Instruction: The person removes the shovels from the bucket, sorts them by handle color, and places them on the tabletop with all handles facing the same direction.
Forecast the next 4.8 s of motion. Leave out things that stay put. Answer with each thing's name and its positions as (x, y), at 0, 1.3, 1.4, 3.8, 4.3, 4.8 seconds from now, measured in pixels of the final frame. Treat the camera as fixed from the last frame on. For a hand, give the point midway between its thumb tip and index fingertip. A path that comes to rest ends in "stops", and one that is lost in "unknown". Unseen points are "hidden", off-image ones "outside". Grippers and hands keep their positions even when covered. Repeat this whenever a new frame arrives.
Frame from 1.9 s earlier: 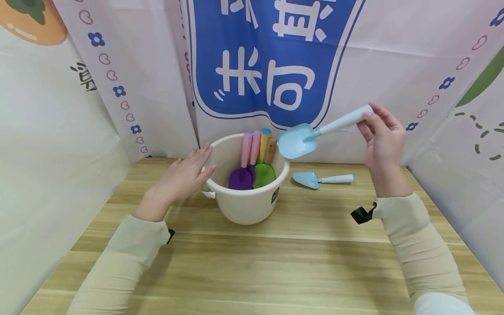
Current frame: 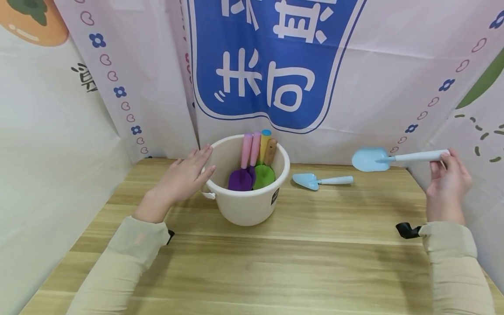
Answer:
light blue shovel with rounded blade: (392, 159) (392, 181) (390, 181) (386, 184) stops
right hand: (434, 150) (425, 172) (422, 173) unknown

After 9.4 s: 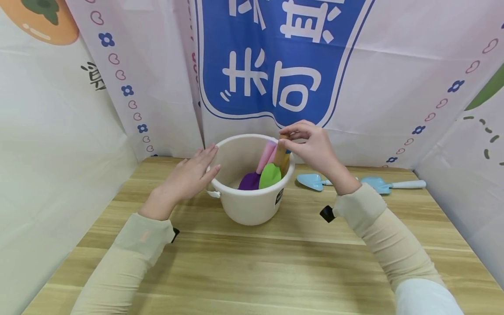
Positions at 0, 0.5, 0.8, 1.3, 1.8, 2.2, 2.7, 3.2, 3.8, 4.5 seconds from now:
green shovel with wooden handle: (277, 162) (273, 156) (276, 150) (287, 142) (299, 140) (311, 138) (328, 143) (345, 152) (348, 170) (337, 191)
right hand: (274, 138) (283, 129) (295, 120) (316, 116) (332, 114) (346, 117) (365, 126) (381, 140) (382, 162) (366, 185)

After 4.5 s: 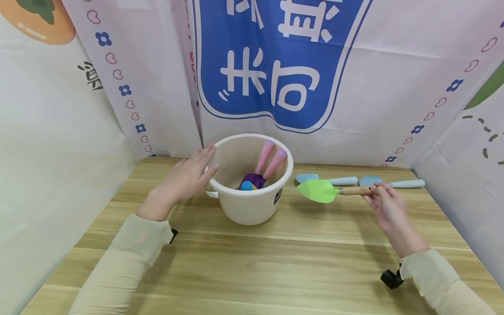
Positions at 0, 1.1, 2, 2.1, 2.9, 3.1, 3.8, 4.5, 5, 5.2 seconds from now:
green shovel with wooden handle: (336, 191) (327, 209) stops
right hand: (365, 185) (351, 203) (350, 206) (350, 206) (363, 187) (364, 180) (344, 161) (294, 166) (259, 178) (251, 179)

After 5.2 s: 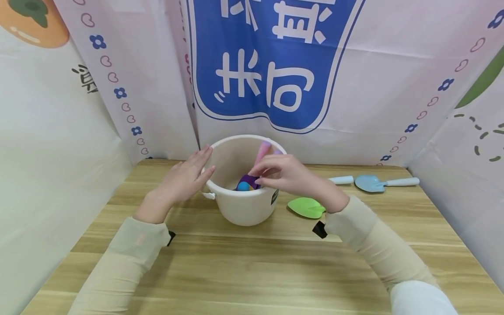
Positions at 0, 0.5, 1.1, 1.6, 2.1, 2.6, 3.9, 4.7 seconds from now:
green shovel with yellow handle: (248, 188) (248, 188) (244, 188) (248, 185) (253, 181) (248, 182) (244, 179) (253, 159)
right hand: (248, 180) (235, 187) (233, 189) (235, 182) (245, 168) (243, 168) (240, 163) (265, 135)

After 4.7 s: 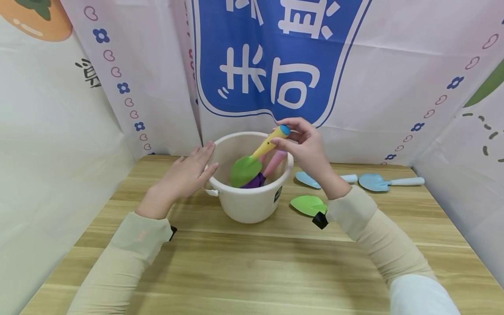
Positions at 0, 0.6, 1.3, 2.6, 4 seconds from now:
green shovel with yellow handle: (257, 157) (272, 147) (297, 141) (357, 150) (400, 183)
right hand: (269, 132) (295, 125) (330, 121) (394, 136) (434, 169)

